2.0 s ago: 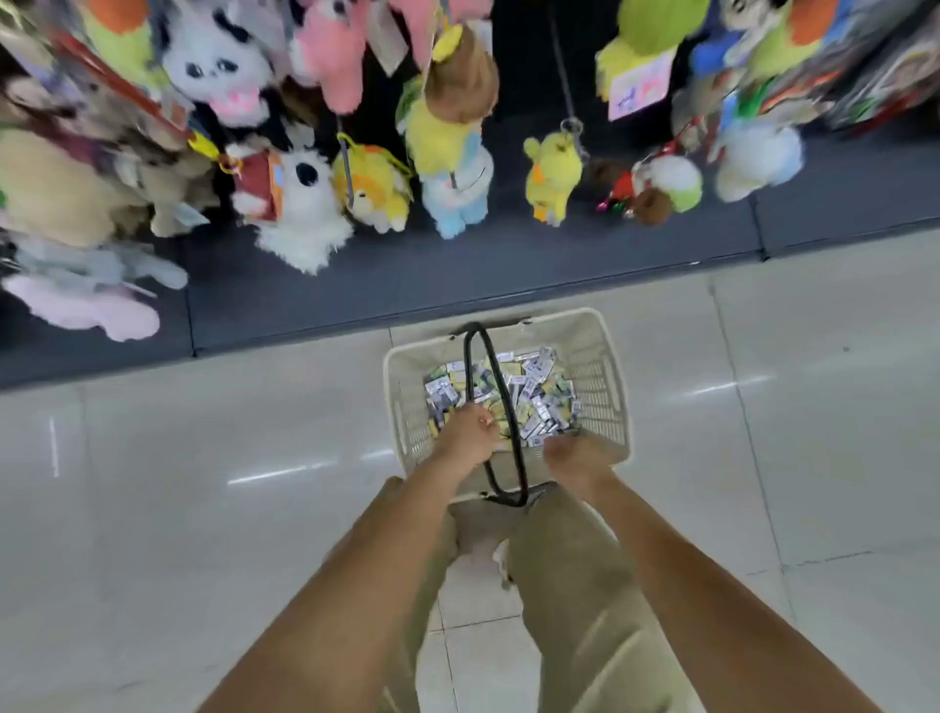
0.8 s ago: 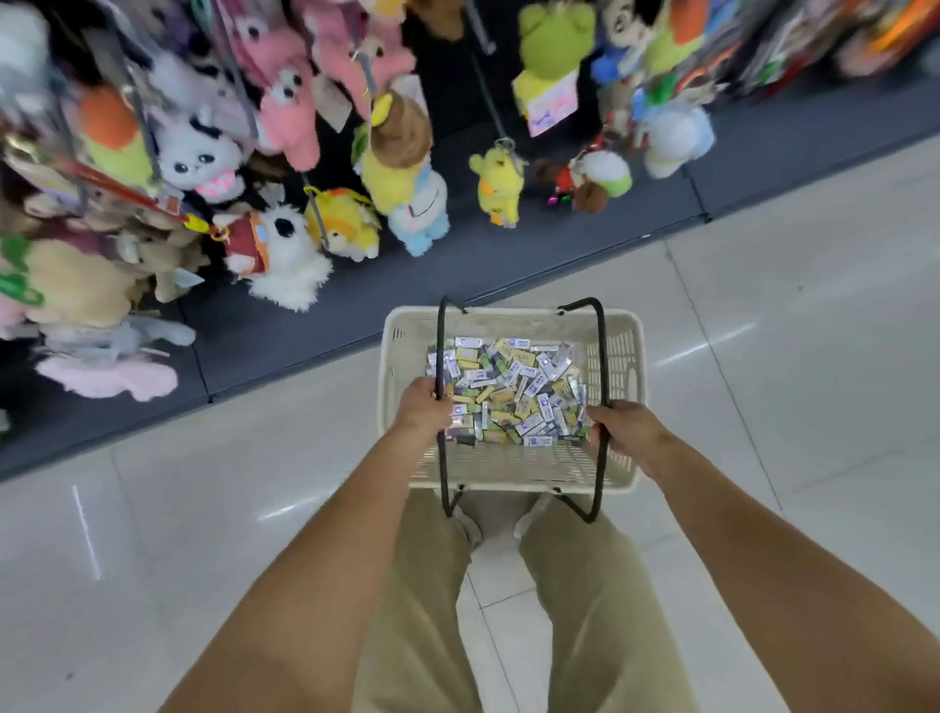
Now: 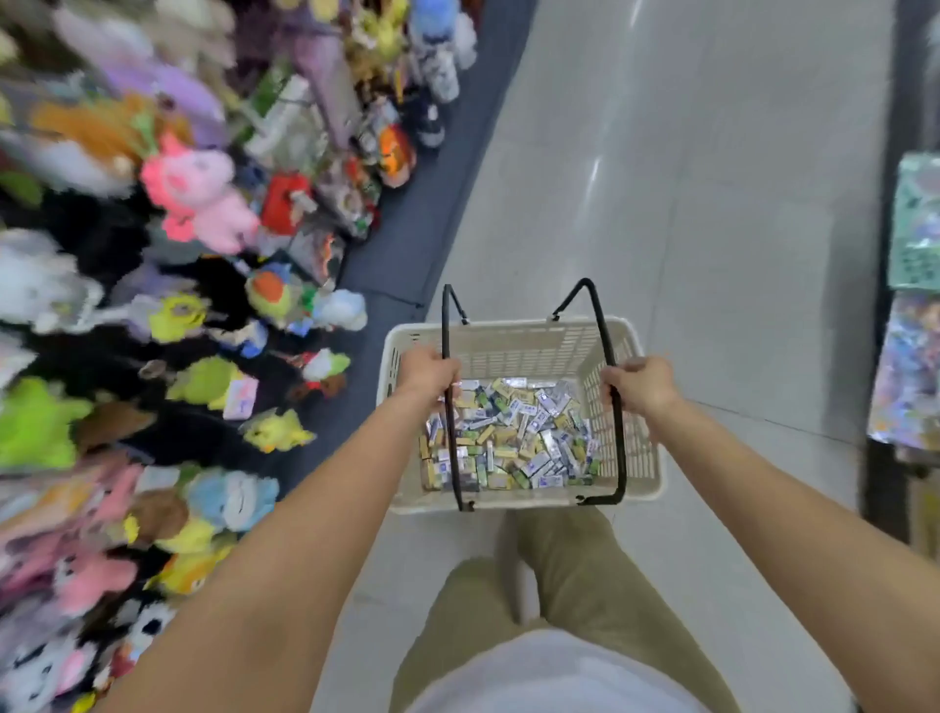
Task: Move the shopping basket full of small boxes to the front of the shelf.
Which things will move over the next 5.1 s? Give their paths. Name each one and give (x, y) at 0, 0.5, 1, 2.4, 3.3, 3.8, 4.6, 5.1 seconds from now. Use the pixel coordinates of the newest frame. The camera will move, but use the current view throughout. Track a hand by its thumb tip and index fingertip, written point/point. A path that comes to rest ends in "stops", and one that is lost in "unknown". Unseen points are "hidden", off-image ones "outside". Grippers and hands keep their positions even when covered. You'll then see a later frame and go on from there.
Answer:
beige shopping basket: (517, 418) (593, 211) (659, 25) outside outside outside outside outside
left hand: (450, 369)/(452, 372) (560, 123)/(563, 120) outside outside outside outside outside outside
right hand: (603, 373)/(603, 380) (691, 160)/(700, 155) outside outside outside outside outside outside

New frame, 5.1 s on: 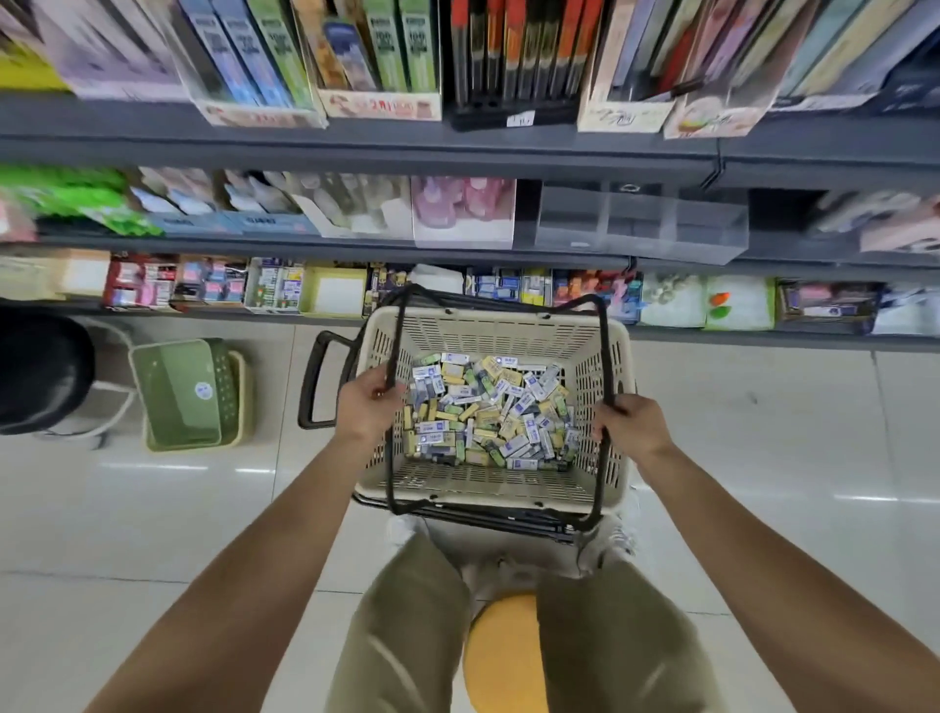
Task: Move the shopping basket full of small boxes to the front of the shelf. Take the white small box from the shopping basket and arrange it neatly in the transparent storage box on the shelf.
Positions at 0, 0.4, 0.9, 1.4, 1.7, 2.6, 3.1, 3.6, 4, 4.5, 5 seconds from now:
beige shopping basket: (492, 412) (492, 410) (491, 417) (497, 421) (541, 409) (572, 411) (564, 407) stops
black wheeled basket: (470, 515) (470, 515) (470, 515) (470, 515) (530, 505) (562, 492) (428, 392) stops
left hand: (391, 388)/(387, 369) (344, 388)/(353, 378) (404, 389)/(390, 365) (373, 418)/(345, 398) (416, 425)/(399, 408) (450, 378)/(427, 359) (528, 348)/(523, 332) (520, 360)/(517, 348) (534, 376)/(528, 363) (527, 364)/(536, 340) (530, 342)/(531, 340)
right hand: (599, 407)/(596, 423) (632, 401)/(632, 413) (605, 372)/(618, 348) (568, 424)/(574, 412) (619, 394)/(626, 391) (596, 395)/(594, 389) (547, 394)/(547, 363) (519, 388)/(513, 372) (527, 363)/(526, 353) (553, 349)/(548, 349) (539, 351)/(537, 358)

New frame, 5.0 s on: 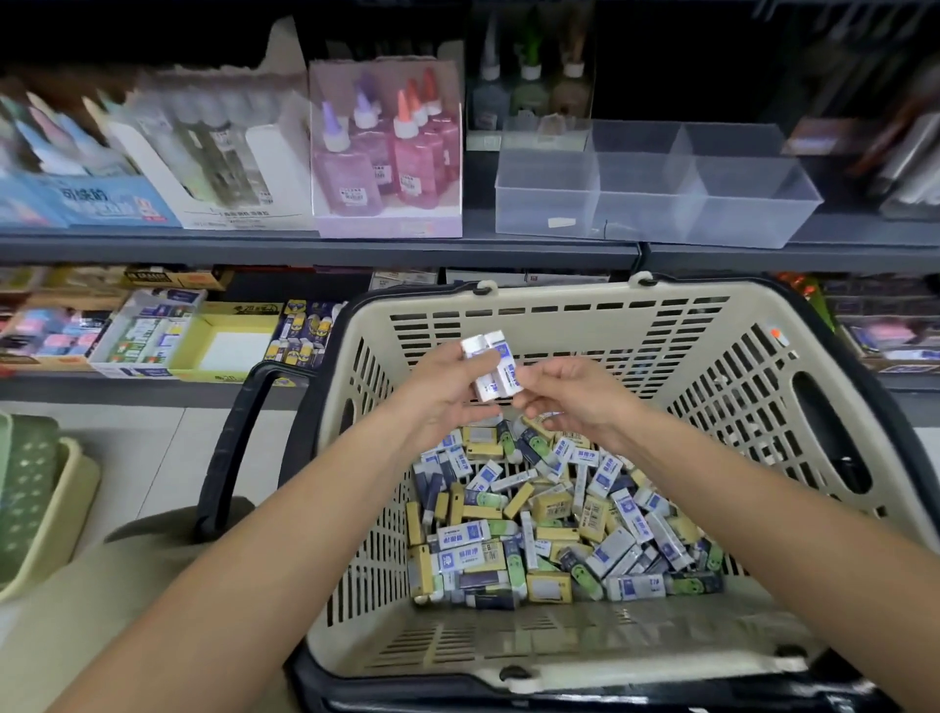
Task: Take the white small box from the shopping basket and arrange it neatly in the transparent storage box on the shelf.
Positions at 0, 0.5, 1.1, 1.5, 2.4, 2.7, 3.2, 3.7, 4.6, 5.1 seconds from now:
bunch of small white boxes: (491, 366) (435, 343) (429, 358) (421, 370) (420, 415) (417, 425) (437, 439) (461, 345) (463, 283) (443, 238)
small white box: hidden hidden hidden hidden hidden hidden (475, 461) (515, 353) (533, 234) (515, 196)
left hand: (495, 355)/(497, 352) (442, 334)/(444, 328) (435, 380)/(436, 373) (440, 385)/(427, 365) (455, 403)/(434, 413) (453, 414)/(427, 414) (479, 436)/(459, 425) (485, 353)/(477, 334) (488, 279)/(478, 266) (467, 234)/(455, 228)
right hand: (513, 375)/(510, 388) (488, 430)/(482, 413) (447, 419)/(446, 410) (453, 412)/(446, 404) (455, 437)/(449, 424) (462, 475)/(458, 460) (479, 446)/(474, 438) (535, 344)/(526, 325) (564, 218)/(557, 208) (518, 174)/(514, 173)

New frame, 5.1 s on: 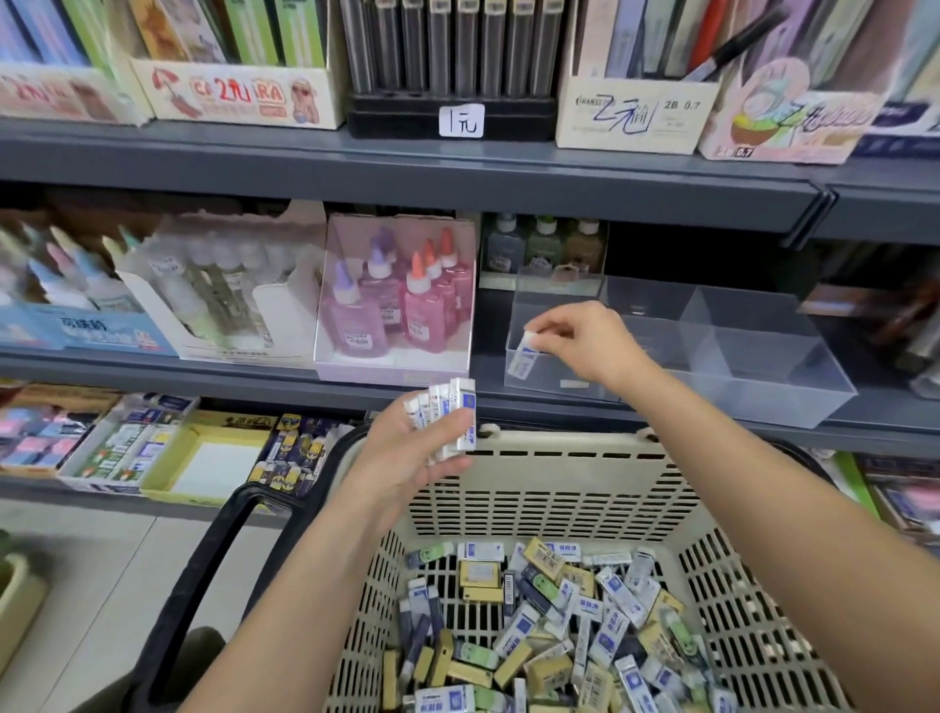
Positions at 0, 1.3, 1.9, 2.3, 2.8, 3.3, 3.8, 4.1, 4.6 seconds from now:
bunch of small white boxes: (445, 416) (448, 396) (463, 379) (473, 383) (453, 375) (450, 367) (457, 371) (454, 370) (485, 356)
small white box: (524, 356) (511, 373) stops
small white box: (464, 412) (534, 317) (513, 346) stops
small white box: hidden hidden (483, 369) (515, 375) (538, 314) (516, 337) stops
small white box: hidden hidden hidden hidden hidden (473, 366) (524, 316) (522, 321) (514, 330)
left hand: (471, 421)/(459, 399) (462, 388)/(467, 380) (483, 377)/(479, 363) (502, 372)/(496, 364) (474, 366)/(472, 359) (471, 357)/(474, 352) (474, 354)/(486, 350) (463, 362)/(470, 355) (484, 364)/(494, 344)
right hand: (528, 338)/(524, 334) (534, 301)/(532, 296) (510, 325)/(506, 336) (526, 346)/(512, 344) (554, 299)/(546, 290) (529, 323)/(519, 322) (538, 297)/(538, 295) (525, 315)/(527, 309) (525, 297)/(525, 318)

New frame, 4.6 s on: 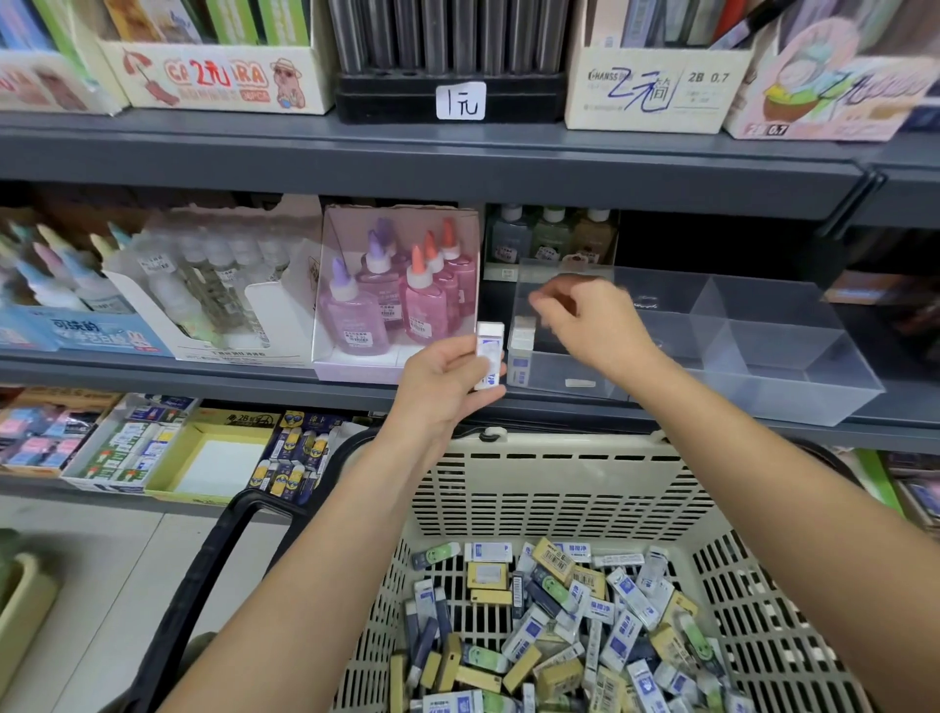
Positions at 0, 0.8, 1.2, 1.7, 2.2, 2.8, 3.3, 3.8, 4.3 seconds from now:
bunch of small white boxes: (489, 354) (548, 297) (525, 312) (524, 313) (524, 317) stops
left hand: (488, 362)/(498, 341) (507, 369)/(497, 338) (514, 376)/(505, 345) (512, 377)/(499, 348) (520, 375)/(504, 346) (475, 400)/(480, 378) (447, 561)/(453, 548) (414, 567)/(421, 547) (445, 601)/(439, 578)
right hand: (531, 291)/(531, 313) (571, 285)/(571, 280) (535, 310)/(532, 306) (539, 314)/(527, 308) (546, 323)/(524, 307) (550, 340)/(542, 316) (497, 595)/(486, 584) (432, 606)/(421, 586) (473, 562)/(475, 568)

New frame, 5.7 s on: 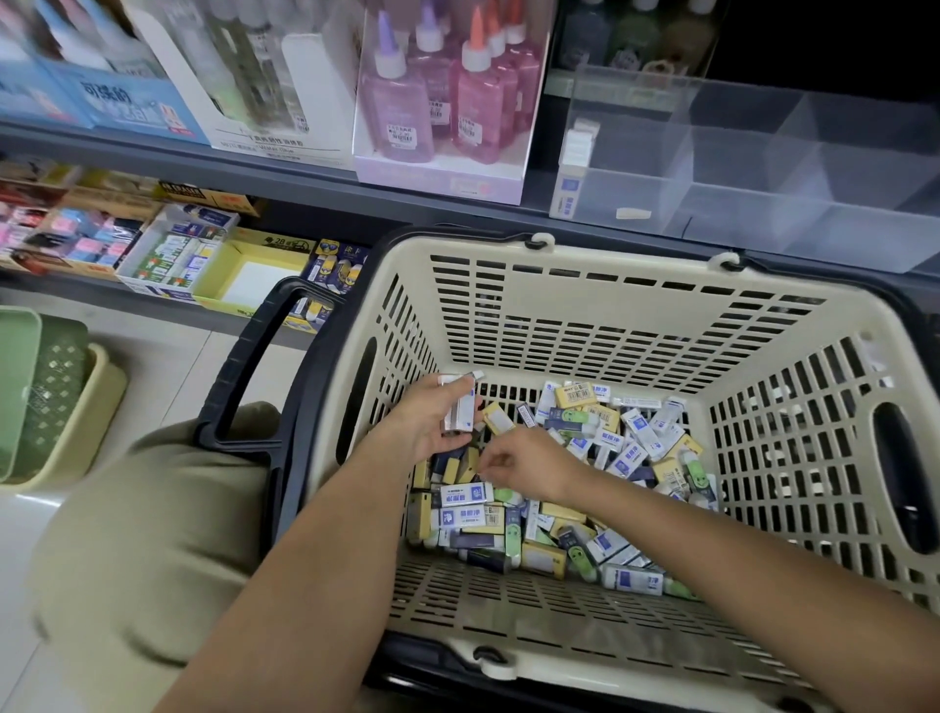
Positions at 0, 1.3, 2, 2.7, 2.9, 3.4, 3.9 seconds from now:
bunch of small white boxes: (458, 403) (456, 407) (452, 411) (456, 401) (455, 401) (456, 417) (456, 425)
small white box: (461, 517) (461, 517) (499, 436) (469, 410) (469, 412) hidden hidden
small white box: hidden hidden (451, 520) (451, 520) (451, 520) (453, 528) (484, 468)
left hand: (474, 381)/(472, 388) (487, 417)/(474, 404) (477, 385)/(474, 404) (488, 405)/(470, 393) (488, 407)/(471, 395) (490, 422)/(469, 405) (496, 434)/(480, 430)
right hand: (482, 474)/(477, 468) (487, 468)/(498, 455) (514, 441)/(517, 439) (478, 491)/(469, 511) (460, 497)/(452, 486) (457, 508)/(457, 496) (499, 444)/(498, 439)

